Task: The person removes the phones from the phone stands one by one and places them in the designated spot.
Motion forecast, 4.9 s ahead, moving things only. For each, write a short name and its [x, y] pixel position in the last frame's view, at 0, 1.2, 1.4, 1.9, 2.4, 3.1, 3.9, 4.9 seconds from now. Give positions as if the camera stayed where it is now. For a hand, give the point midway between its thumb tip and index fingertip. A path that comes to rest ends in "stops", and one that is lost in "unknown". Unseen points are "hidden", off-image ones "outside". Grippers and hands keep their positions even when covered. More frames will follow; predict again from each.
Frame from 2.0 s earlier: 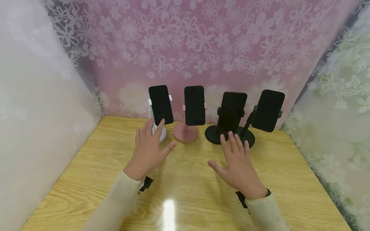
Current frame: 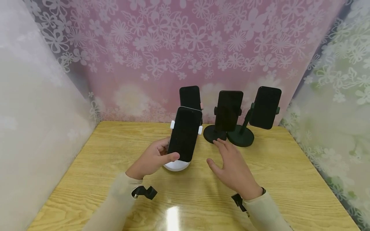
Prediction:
white phone stand: [176, 165] [192, 184] [192, 185] [193, 186] [202, 182] [183, 169] [182, 168] [179, 169]
black phone with silver-blue edge: [185, 134] [200, 156] [200, 156] [200, 158] [200, 157] [201, 149] [199, 150] [197, 150]
left hand: [186, 148] [191, 148] [197, 138] [198, 142] [195, 145] [194, 142] [191, 145] [190, 144]
right hand: [215, 151] [223, 149] [221, 149] [218, 154] [218, 156] [216, 142] [215, 142] [212, 146]

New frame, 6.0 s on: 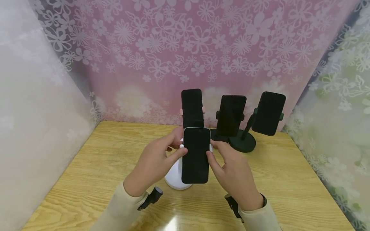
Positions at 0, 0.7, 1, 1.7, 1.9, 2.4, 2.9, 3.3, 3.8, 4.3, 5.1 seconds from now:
black phone with silver-blue edge: [196, 155] [195, 155] [194, 155] [193, 159] [193, 162] [194, 163] [194, 163] [194, 164] [194, 165] [195, 168] [195, 171]
left hand: [188, 149] [186, 148] [186, 148] [187, 149] [187, 149] [187, 149] [188, 148] [186, 150] [191, 140] [188, 155] [190, 157]
right hand: [211, 149] [211, 149] [216, 138] [194, 127] [191, 131] [190, 136] [191, 136] [190, 138] [191, 138] [189, 139] [189, 143]

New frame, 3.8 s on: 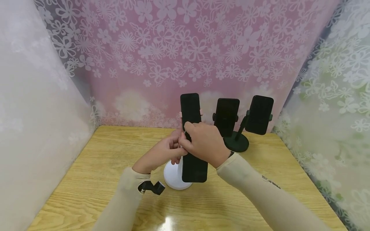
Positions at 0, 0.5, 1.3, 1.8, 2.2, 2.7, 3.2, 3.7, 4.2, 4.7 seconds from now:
left hand: [192, 138] [190, 152] [191, 154] [187, 157] [187, 157] [185, 157] [185, 157] [187, 156] [191, 149] [193, 146]
right hand: [192, 136] [191, 137] [191, 141] [191, 144] [193, 145] [192, 144] stops

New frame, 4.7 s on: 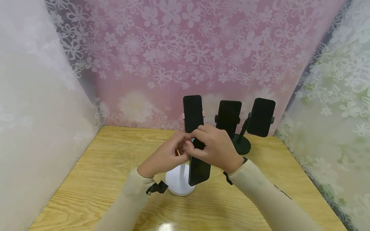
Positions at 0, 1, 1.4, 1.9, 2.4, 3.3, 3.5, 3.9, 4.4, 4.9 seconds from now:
black phone with silver-blue edge: [199, 165] [227, 176] [252, 191] [255, 196] [251, 195] [249, 193] [249, 193] [239, 167] stops
right hand: [194, 142] [230, 159] [250, 173] [248, 177] [237, 175] [235, 172] [234, 172] [229, 148] [222, 163] [230, 158]

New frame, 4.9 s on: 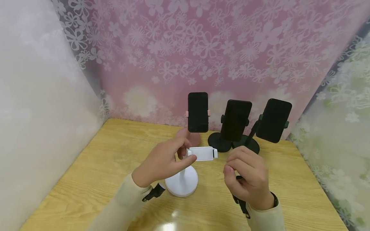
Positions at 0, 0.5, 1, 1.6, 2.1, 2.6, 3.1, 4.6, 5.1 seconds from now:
white phone stand: [182, 174] [188, 180] [163, 167] [137, 128] [144, 128] stops
left hand: [197, 155] [202, 165] [172, 144] [139, 114] [136, 106] [156, 116] [178, 136] [199, 126] [199, 126]
right hand: [231, 170] [234, 169] [242, 171] [238, 168] [231, 166] [229, 166] [225, 159] [224, 152] [225, 152]

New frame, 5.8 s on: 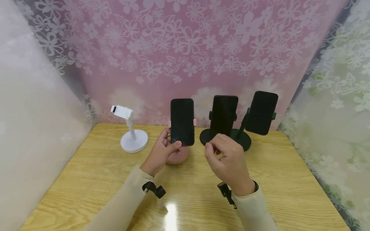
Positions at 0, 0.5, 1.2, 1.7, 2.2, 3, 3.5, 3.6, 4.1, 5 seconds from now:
pink phone stand: [178, 154] [172, 166] [173, 193] [176, 197] [176, 197] [167, 194] [166, 193] [166, 193] [162, 188] [160, 188]
black phone with dark edge: [182, 123] [176, 131] [179, 157] [181, 163] stops
left hand: [184, 135] [176, 146] [178, 172] [180, 176] [179, 174] [175, 159] [174, 163] stops
right hand: [212, 149] [214, 148] [210, 150] [210, 150] [209, 150] [198, 162] [197, 165] [198, 164] [198, 162] [195, 158]

